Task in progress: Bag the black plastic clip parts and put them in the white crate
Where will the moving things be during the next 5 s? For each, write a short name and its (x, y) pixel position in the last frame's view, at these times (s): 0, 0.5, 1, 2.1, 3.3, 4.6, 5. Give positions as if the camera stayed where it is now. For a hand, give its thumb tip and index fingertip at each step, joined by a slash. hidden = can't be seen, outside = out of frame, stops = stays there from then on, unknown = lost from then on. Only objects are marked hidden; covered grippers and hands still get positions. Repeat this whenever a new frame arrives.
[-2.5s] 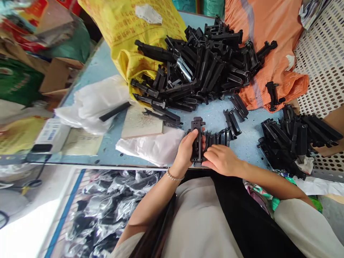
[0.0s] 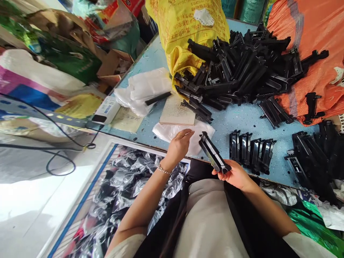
black plastic clip set: (214, 153) (205, 145) (203, 149) hidden hidden hidden hidden
black plastic clip set: (235, 147) (235, 147) (235, 147) (235, 147) (215, 130) hidden hidden
black plastic clip set: (246, 150) (246, 150) (246, 150) (246, 150) (246, 150) (237, 154) (235, 136)
left hand: (187, 138)/(194, 133) (204, 164)/(216, 151) (210, 173)/(208, 155) (112, 211)/(101, 221) (187, 141)/(193, 141) (161, 157)/(161, 156) (196, 138)/(196, 140)
right hand: (219, 160)/(214, 166) (208, 152)/(205, 154) (209, 152)/(209, 160) (212, 161)/(207, 158) (217, 141)/(214, 140) (242, 142)/(235, 142) (238, 145)/(234, 145)

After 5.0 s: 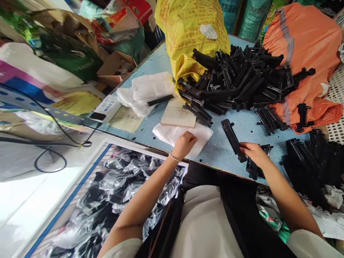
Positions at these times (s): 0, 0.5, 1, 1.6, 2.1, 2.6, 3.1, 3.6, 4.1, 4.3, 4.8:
black plastic clip set: (234, 140) (215, 128) (212, 122) (214, 142) (205, 139) (191, 147) hidden hidden hidden hidden hidden
black plastic clip set: (253, 166) (253, 166) (253, 166) (253, 166) (253, 166) (253, 166) (253, 166) (253, 166) (253, 166) (238, 153) (227, 141)
small clear plastic bag: hidden hidden hidden hidden (202, 137) (190, 145) hidden hidden hidden hidden hidden
left hand: (196, 140)/(195, 142) (194, 137)/(193, 140) (195, 139)/(196, 141) (186, 137)/(193, 126) (197, 165)/(210, 153) (199, 173)/(206, 162) (144, 183)/(146, 183) unknown
right hand: (236, 148)/(233, 148) (216, 141)/(214, 143) (210, 133)/(208, 135) (213, 151)/(211, 155) (206, 151)/(206, 153) (200, 161)/(201, 156) (198, 161)/(198, 156) (200, 158)/(201, 155) (260, 153)/(249, 151) (247, 150)/(241, 146) (231, 150)/(225, 152)

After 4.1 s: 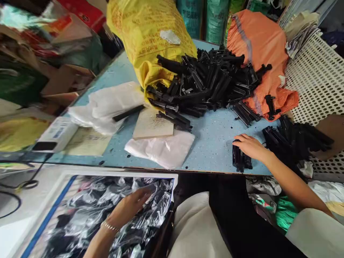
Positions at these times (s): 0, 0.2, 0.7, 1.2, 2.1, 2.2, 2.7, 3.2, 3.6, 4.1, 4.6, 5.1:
black plastic clip set: (238, 156) (223, 150) (208, 141) (184, 133) (184, 152) (181, 144) hidden hidden hidden hidden hidden hidden
black plastic clip set: (247, 161) (247, 161) (247, 161) (247, 161) (247, 161) (247, 161) (247, 161) (247, 161) (230, 148) (207, 136) (188, 130) (189, 156)
small clear plastic bag: hidden hidden hidden hidden (170, 147) (179, 143) hidden hidden hidden hidden hidden hidden
left hand: (154, 191)/(153, 192) (183, 155)/(180, 153) (175, 144)/(175, 147) (176, 147)/(176, 148) (174, 161)/(179, 145) (188, 171)/(194, 155) (125, 210)/(126, 212) unknown
right hand: (242, 146)/(232, 145) (230, 145)/(225, 143) (213, 149)/(209, 152) (188, 144)/(189, 145) (189, 158)/(187, 161) (189, 157)/(191, 158) (182, 174)/(181, 169) (251, 145)/(241, 140) (240, 147)/(238, 144) (210, 146)/(206, 148) (188, 141)/(189, 142) (198, 163)/(192, 168)

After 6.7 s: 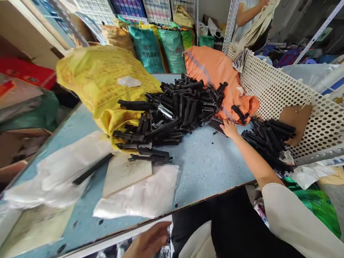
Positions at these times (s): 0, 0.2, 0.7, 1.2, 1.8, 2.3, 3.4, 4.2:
black plastic clip set: (217, 128) (217, 128) (199, 162) (203, 168) (194, 175) (191, 169) (218, 171) (218, 171)
black plastic clip set: (215, 131) (215, 131) (215, 131) (215, 131) (215, 131) (215, 131) (204, 174) (184, 178)
left hand: (175, 229)/(181, 217) (201, 189)/(203, 181) (207, 157)/(205, 155) (206, 177)/(193, 161) (196, 172)/(190, 161) (187, 161)/(189, 159) (204, 164)/(206, 168) (181, 171)/(177, 166)
right hand: (222, 125)/(224, 120) (224, 124)/(225, 122) (216, 169)/(211, 163) (204, 157)/(208, 170) (199, 166)/(202, 167) (199, 190)/(205, 188) (204, 158)/(207, 153) (214, 135)/(211, 135)

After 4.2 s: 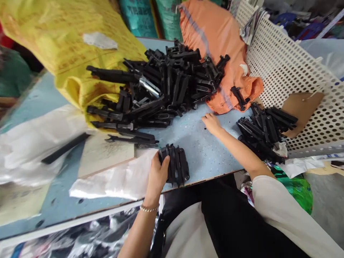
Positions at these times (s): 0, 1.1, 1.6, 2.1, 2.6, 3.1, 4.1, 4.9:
black plastic clip set: (169, 163) hidden hidden (194, 155) stops
black plastic clip set: (239, 97) (228, 107) (183, 155) (163, 159) (188, 164) stops
black plastic clip set: hidden hidden hidden hidden (202, 84) (186, 147) (167, 156) (172, 166)
left hand: (167, 156)/(164, 150) (206, 146)/(195, 124) (193, 153)/(179, 134) (171, 152)/(166, 142) (175, 154)/(169, 143) (186, 145)/(188, 137) (170, 151)/(168, 150) (173, 164)/(172, 158)
right hand: (208, 120)/(204, 120) (229, 101)/(227, 87) (193, 134)/(197, 140) (188, 147)/(192, 147) (203, 88)/(201, 80) (193, 132)/(193, 126) (177, 179)/(184, 170) (181, 201)/(189, 183)

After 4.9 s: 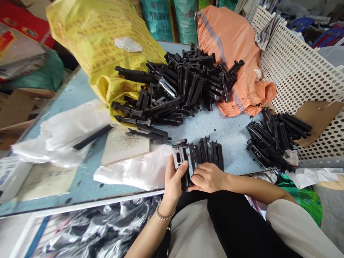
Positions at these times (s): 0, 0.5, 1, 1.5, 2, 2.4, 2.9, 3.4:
black plastic clip set: (217, 156) (217, 156) (217, 156) (217, 156) (217, 156) (217, 156) (224, 150) (234, 155)
black plastic clip set: (183, 163) (185, 163) hidden hidden hidden hidden (195, 161) (195, 161)
black plastic clip set: hidden (223, 95) (221, 100) (193, 148) (187, 152) (186, 156) (185, 161) (184, 163)
left hand: (186, 161)/(184, 156) (181, 156)/(177, 148) (200, 145)/(192, 131) (202, 152)/(201, 144) (191, 148)/(192, 144) (189, 161)/(174, 149) (183, 154)/(180, 147) (180, 162)/(177, 151)
right hand: (190, 197)/(197, 181) (225, 106)/(224, 101) (228, 115)/(225, 116) (209, 141)/(208, 140) (194, 173)/(200, 170) (196, 168)/(199, 178) (226, 151)/(220, 143) (241, 154)/(237, 153)

